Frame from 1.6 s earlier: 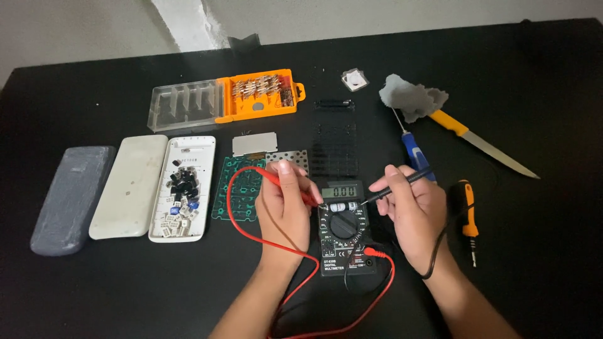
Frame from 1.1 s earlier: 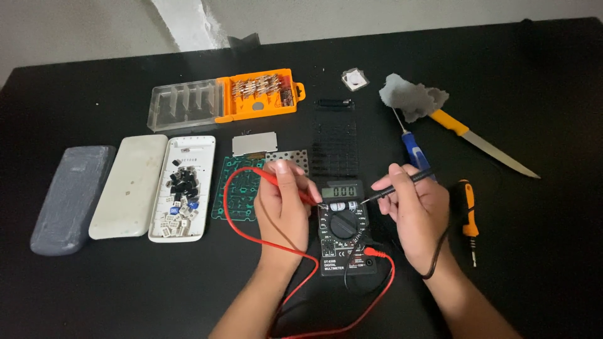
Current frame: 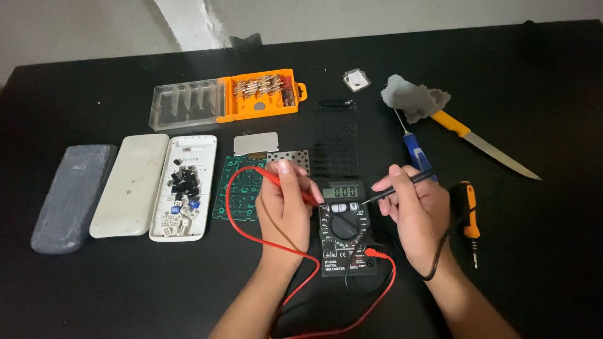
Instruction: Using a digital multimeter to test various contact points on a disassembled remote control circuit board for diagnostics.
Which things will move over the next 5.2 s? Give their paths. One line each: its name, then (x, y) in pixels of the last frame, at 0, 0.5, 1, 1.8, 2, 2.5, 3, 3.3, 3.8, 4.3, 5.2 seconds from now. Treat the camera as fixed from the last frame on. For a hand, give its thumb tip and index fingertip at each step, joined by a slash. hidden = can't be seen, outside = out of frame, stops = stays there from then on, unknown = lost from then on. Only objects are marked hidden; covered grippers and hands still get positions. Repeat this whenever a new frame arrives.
black multimeter probe: (399, 186) (399, 187) (399, 187) (399, 187) (401, 188) (376, 230) (367, 236) (369, 247) (421, 211) (402, 182) (397, 186)
left hand: (281, 163)/(304, 177) (281, 163)/(303, 177) (281, 163)/(304, 178) (281, 163)/(303, 177) (275, 163)/(300, 177) (283, 163)/(299, 184) (294, 164)/(304, 179) (294, 164)/(305, 184) (280, 162)/(298, 182) (275, 166)/(284, 170) (283, 167)/(287, 165)
right hand: (393, 167)/(373, 190) (394, 168)/(373, 192) (393, 169)/(373, 192) (393, 168)/(373, 190) (404, 165)/(382, 189) (347, 221)/(365, 219) (336, 226)/(355, 236) (336, 222)/(361, 251) (416, 184)/(411, 160) (410, 161)/(379, 181) (394, 169)/(374, 192)

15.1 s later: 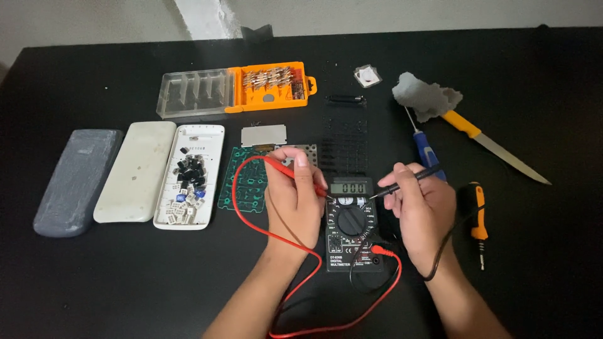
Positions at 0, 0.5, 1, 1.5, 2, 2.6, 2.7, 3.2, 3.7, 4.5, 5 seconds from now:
right hand: (400, 166)/(380, 188) (401, 166)/(381, 189) (402, 166)/(381, 189) (399, 167)/(380, 188) (394, 169)/(378, 192) (377, 183)/(365, 200) (377, 181)/(365, 200) (404, 167)/(384, 189) (399, 167)/(379, 188) stops

